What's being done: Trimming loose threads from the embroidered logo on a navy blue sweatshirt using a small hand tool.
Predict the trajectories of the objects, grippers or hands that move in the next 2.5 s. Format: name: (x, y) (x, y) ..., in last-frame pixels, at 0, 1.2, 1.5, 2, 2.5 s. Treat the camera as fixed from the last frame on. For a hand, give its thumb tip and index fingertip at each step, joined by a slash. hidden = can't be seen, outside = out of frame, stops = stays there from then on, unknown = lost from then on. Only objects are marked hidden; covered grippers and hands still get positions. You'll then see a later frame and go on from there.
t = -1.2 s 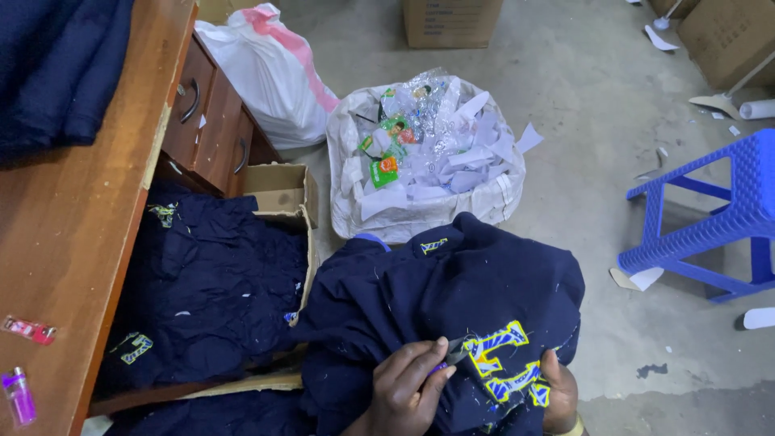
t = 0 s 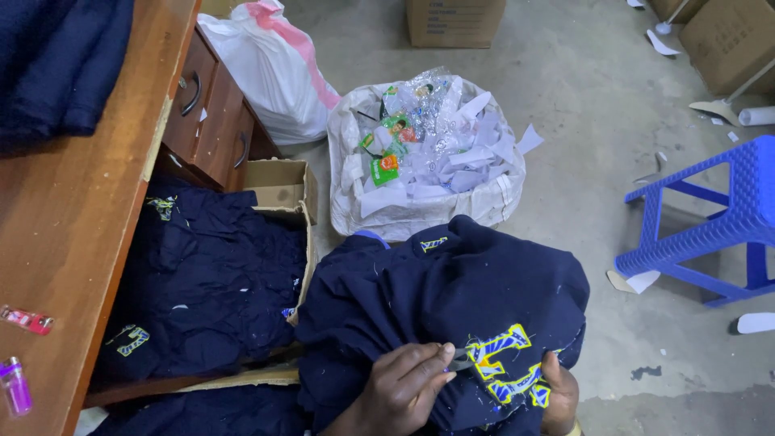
right hand: (554, 345)/(503, 326) (554, 350)/(502, 330) (550, 351)/(504, 331) (540, 350)/(518, 338) (543, 347)/(512, 329)

